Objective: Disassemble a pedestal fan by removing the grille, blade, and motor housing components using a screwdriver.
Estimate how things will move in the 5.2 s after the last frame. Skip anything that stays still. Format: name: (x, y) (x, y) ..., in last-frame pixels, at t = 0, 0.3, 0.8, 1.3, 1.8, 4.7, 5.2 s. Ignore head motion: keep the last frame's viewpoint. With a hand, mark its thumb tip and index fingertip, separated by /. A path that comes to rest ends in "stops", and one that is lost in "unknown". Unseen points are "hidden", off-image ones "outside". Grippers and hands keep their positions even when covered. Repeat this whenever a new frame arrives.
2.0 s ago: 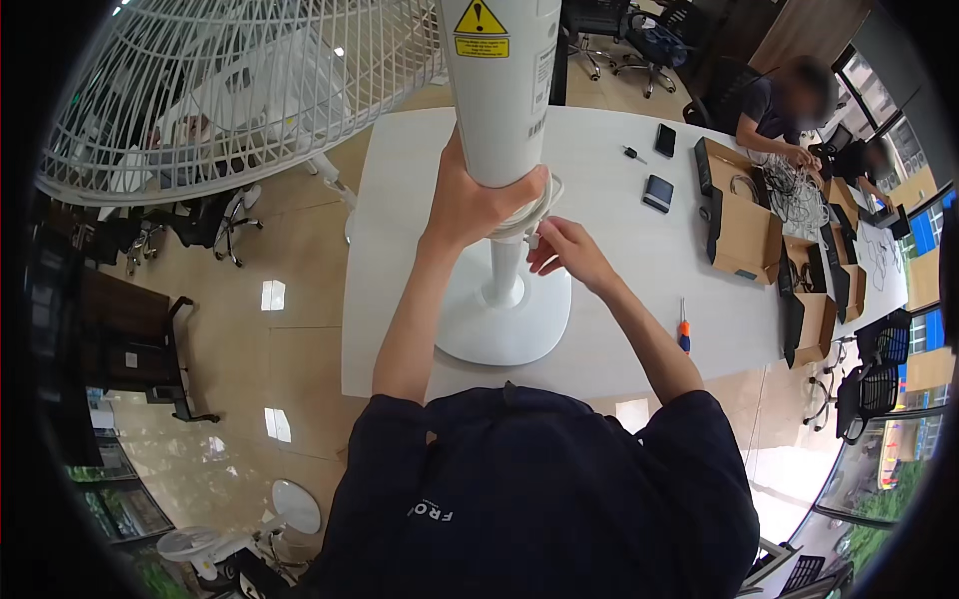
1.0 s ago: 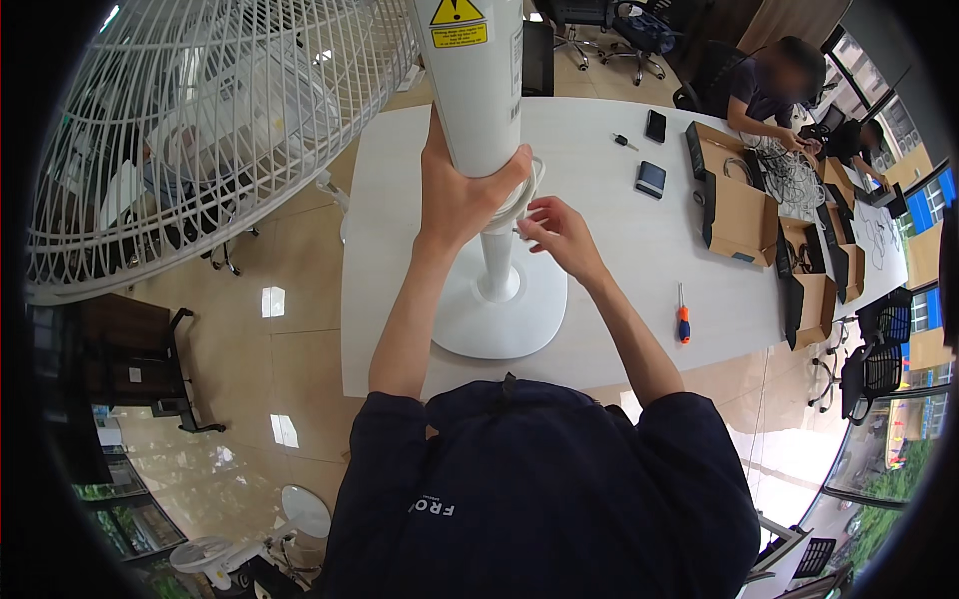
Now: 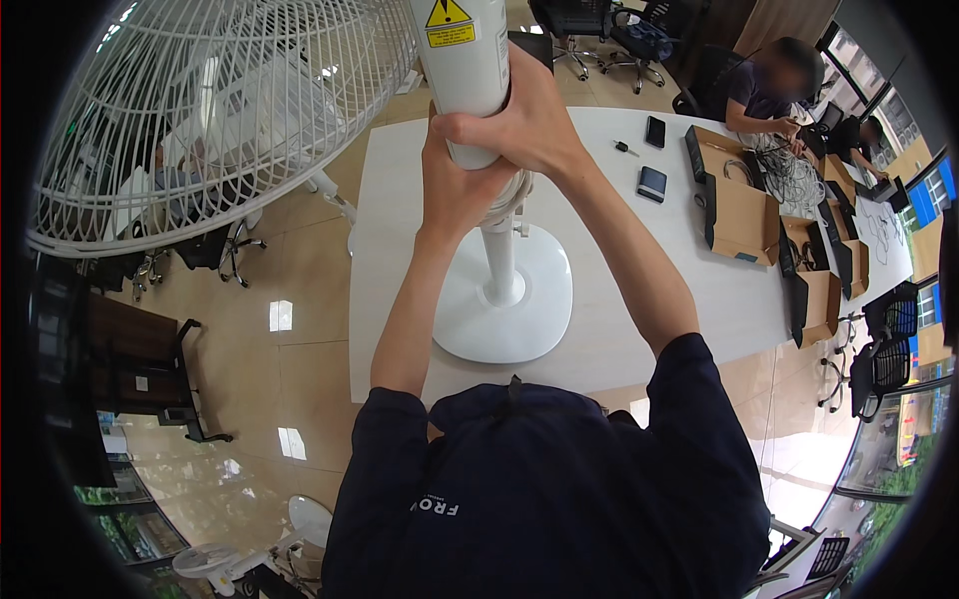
white fan head with column and chrome pole: (442, 45) (446, 33) (349, 29) outside outside outside (535, 27)
left hand: (527, 150)/(480, 96) (529, 135)/(484, 82) (547, 98)/(493, 36) (540, 247)/(501, 184) (511, 208)/(517, 198) (509, 124)/(530, 142) (532, 101)/(560, 125)
right hand: (446, 129)/(459, 58) (446, 107)/(460, 41) (428, 13)/outside (424, 40)/outside (436, 38)/outside unknown

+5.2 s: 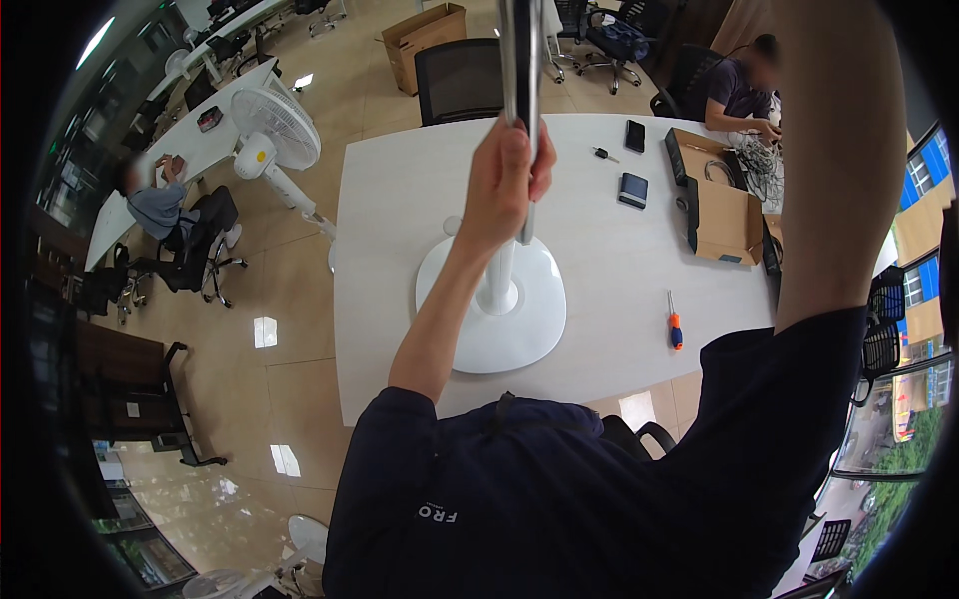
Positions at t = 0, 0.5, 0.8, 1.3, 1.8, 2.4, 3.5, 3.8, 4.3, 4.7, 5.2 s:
white fan head with column and chrome pole: (520, 45) (696, 67) (701, 101) (699, 195) (699, 270) (702, 303) (644, 301) (631, 300) (603, 303) (597, 314) (593, 320)
white fan base with upright tube: (496, 301) (496, 301) (496, 301) (496, 301) (496, 301) (495, 299) (475, 256) stops
left hand: (518, 129)/(547, 151) (619, 266)/(617, 281) (596, 326)/(589, 344) (540, 369)/(528, 372) (498, 389)/(485, 386) (517, 257)/(497, 240) (554, 359)/(533, 319) (568, 390)/(560, 352) (538, 379)/(528, 344) (529, 371)/(523, 337) (529, 373)/(524, 343)

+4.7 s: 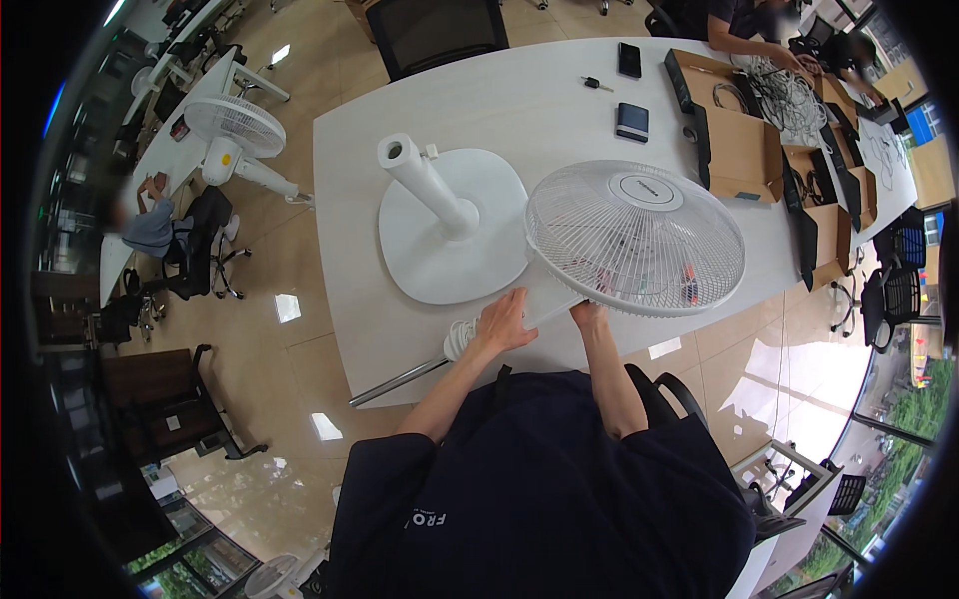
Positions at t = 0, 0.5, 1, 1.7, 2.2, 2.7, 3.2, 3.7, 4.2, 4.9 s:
white fan head with column and chrome pole: (599, 262) (597, 268) (587, 267) (591, 264) (599, 281) (600, 279) (596, 272) (598, 266) (597, 259) (603, 284)
left hand: (531, 330)/(522, 295) (532, 331)/(524, 299) (528, 328)/(517, 299) (530, 329)/(520, 299) (529, 330)/(523, 296) (529, 332)/(524, 298) (525, 313)/(519, 274) (526, 312)/(513, 276) (486, 310)/(472, 287) (582, 298)/(567, 268)
right hand: (606, 269)/(585, 253) (605, 273)/(583, 260) (597, 272)/(578, 264) (697, 253)/(686, 252) (701, 330)/(689, 307) (687, 352)/(687, 323) (684, 349)/(678, 318) (697, 326)/(689, 297) (695, 304)/(682, 285) (678, 368)/(674, 329)

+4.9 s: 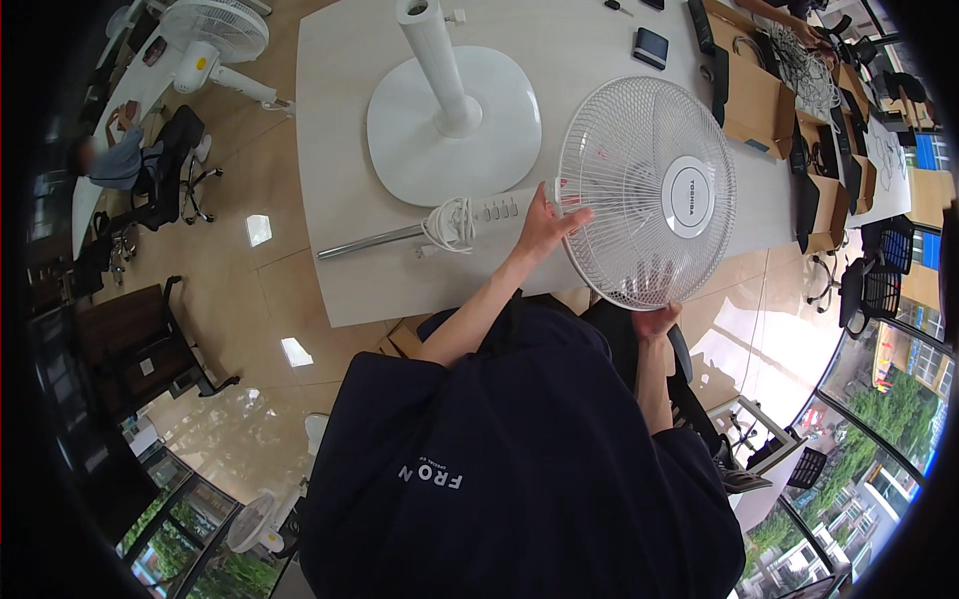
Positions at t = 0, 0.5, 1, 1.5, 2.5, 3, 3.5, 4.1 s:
white fan head with column and chrome pole: (607, 202) (602, 198) (601, 197) (580, 199) (576, 192) (574, 171) (582, 191) (583, 195)
left hand: (590, 211)/(573, 179) (575, 230)/(558, 188) (574, 231)/(545, 194) (513, 213)/(506, 210) unknown
right hand: (674, 302)/(670, 262) (688, 278)/(673, 256) (703, 261)/(684, 243) (706, 203)/(680, 197) stops

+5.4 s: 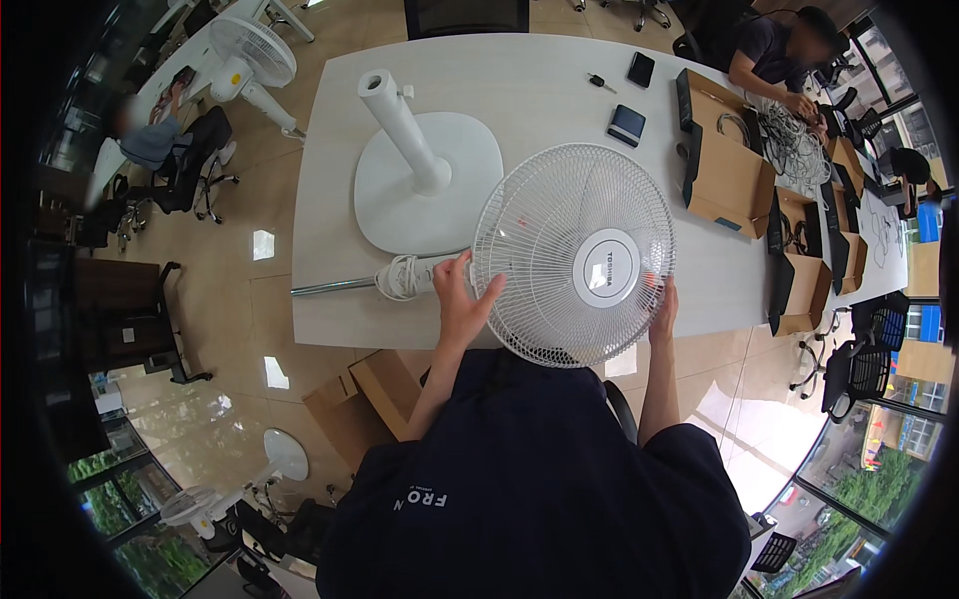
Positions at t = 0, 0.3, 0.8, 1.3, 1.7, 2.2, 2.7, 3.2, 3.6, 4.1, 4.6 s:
left hand: (499, 280)/(464, 252) (498, 278)/(457, 256) (488, 264)/(455, 260) (500, 262)/(464, 261) (501, 257)/(468, 254) (498, 260)/(463, 258) (478, 257)/(465, 259) (463, 257)/(488, 251) (443, 276)/(453, 277) (419, 300)/(402, 258) (417, 303)/(408, 264)
right hand: (670, 278)/(655, 274) (669, 272)/(666, 265) (673, 255)/(660, 258) (668, 251)/(647, 259) (668, 246)/(656, 259) (657, 233)/(671, 225) (469, 229)/(472, 220) (477, 223)/(479, 214) (477, 220)/(481, 213) (478, 221)/(480, 213) (583, 268)/(613, 182)

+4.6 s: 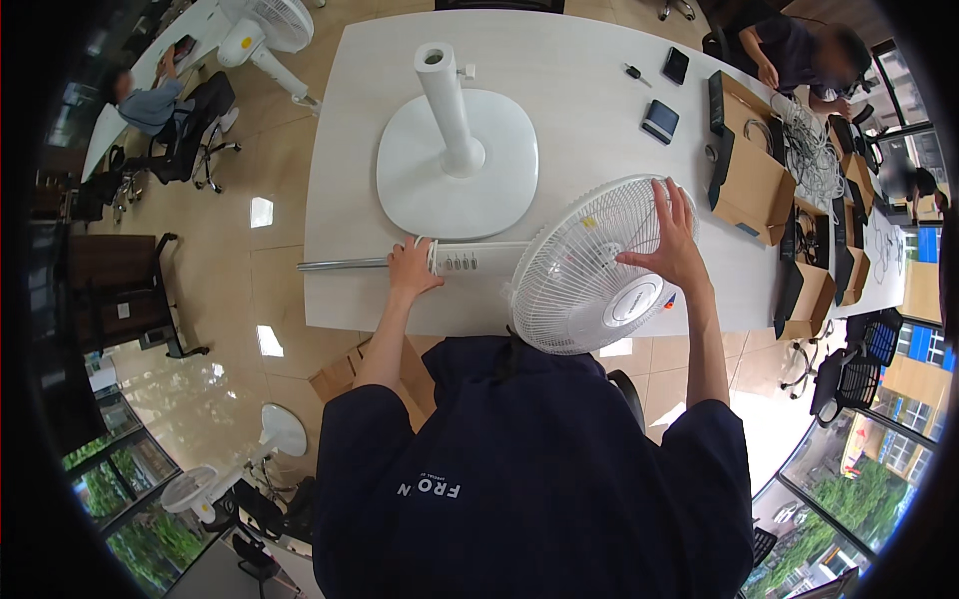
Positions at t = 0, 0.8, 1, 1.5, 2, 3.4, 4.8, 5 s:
left hand: (438, 284)/(430, 243) (435, 275)/(433, 236) (433, 271)/(428, 233) (427, 269)/(404, 221) (435, 282)/(413, 237) (416, 261)/(417, 264) (425, 266)/(414, 277) (421, 259)/(416, 270)
right hand: (620, 264)/(657, 182) (623, 259)/(603, 192) (630, 272)/(605, 201) (656, 284)/(649, 225) (641, 285)/(632, 225) (625, 292)/(617, 238) (628, 288)/(621, 232) (634, 289)/(627, 232)

